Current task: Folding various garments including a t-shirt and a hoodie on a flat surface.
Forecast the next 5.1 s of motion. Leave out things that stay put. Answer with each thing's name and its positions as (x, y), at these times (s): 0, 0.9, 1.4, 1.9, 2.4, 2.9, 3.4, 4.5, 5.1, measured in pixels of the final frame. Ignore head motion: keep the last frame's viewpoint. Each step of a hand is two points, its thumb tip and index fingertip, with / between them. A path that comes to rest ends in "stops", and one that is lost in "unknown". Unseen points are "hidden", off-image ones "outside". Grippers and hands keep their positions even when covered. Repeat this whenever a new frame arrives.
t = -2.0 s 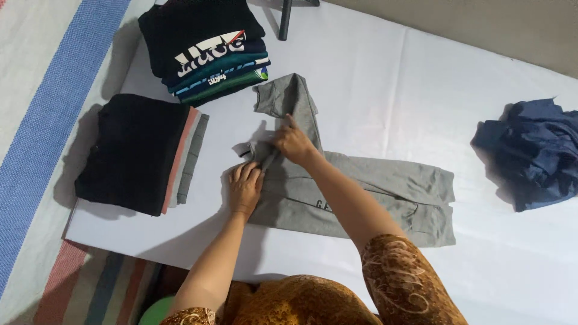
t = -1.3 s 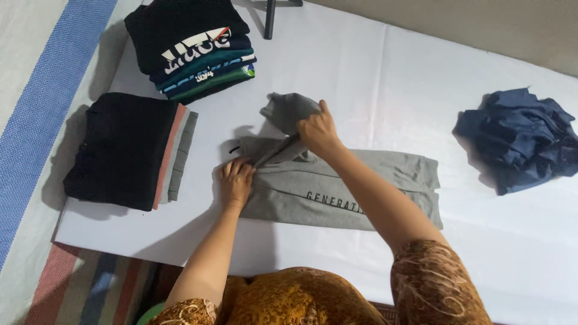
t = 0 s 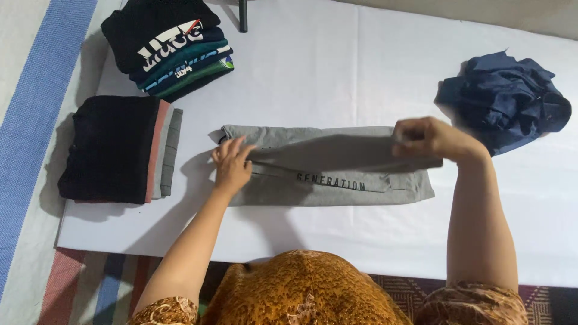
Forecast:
gray hoodie with black lettering: (327, 165) (327, 168) (319, 167) (320, 167) (319, 170) (319, 170) (320, 167) (321, 156) (316, 144)
left hand: (249, 162)/(252, 149) (253, 186)/(260, 182) (254, 158)/(251, 154) (256, 149)/(260, 137) (284, 157)/(279, 137) (258, 145)/(249, 126) (251, 160)/(240, 141) (248, 166)/(233, 148) (242, 184)/(239, 184)
right hand: (395, 152)/(401, 151) (401, 179)/(393, 173) (394, 144)/(396, 147) (401, 138)/(407, 131) (339, 161)/(347, 140) (358, 160)/(375, 144) (360, 148)/(372, 130) (327, 152)/(341, 132) (324, 141)/(328, 120)

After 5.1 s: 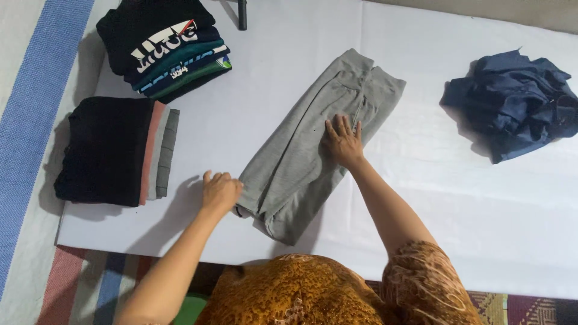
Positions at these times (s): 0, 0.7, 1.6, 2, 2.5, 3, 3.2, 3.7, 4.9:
gray hoodie with black lettering: (315, 145) (317, 145) (325, 148) (331, 147) (330, 141) (320, 162) (322, 162) (322, 162) (321, 150)
left hand: (239, 184)/(237, 184) (256, 151)/(290, 152) (272, 172)/(291, 176) (286, 169)/(293, 170) (292, 177)/(287, 159) (285, 191)/(279, 173) (293, 189)/(288, 161) (290, 179)/(280, 163) (297, 190)/(292, 172)
right hand: (324, 142)/(329, 121) (329, 195)/(303, 180) (341, 186)/(327, 179) (362, 182)/(345, 188) (354, 188)/(357, 179) (356, 200)/(352, 198) (349, 188)/(350, 183) stops

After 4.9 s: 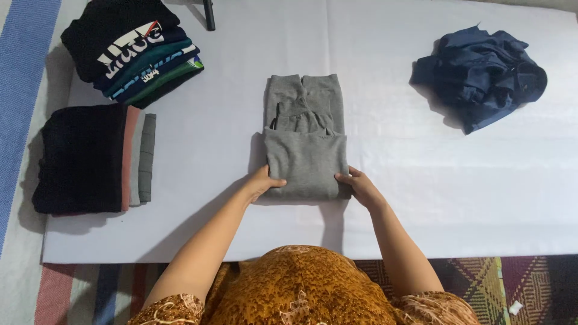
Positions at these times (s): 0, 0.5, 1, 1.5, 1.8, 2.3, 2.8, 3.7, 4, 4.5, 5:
left hand: (286, 182)/(279, 166) (295, 159)/(279, 136) (311, 184)/(305, 156) (310, 182)/(307, 156) (280, 145)/(274, 129) (283, 139)/(281, 135) (282, 145)/(277, 132) (302, 176)/(302, 152) (258, 161)/(279, 149) (259, 163)/(278, 155) (260, 156)/(274, 154)
right hand: (337, 175)/(338, 168) (342, 156)/(349, 143) (316, 163)/(330, 141) (317, 162)/(330, 141) (342, 152)/(349, 136) (346, 144)/(347, 134) (345, 143)/(350, 141) (315, 163)/(320, 141) (344, 169)/(335, 154) (346, 168)/(331, 156) (344, 160)/(331, 156)

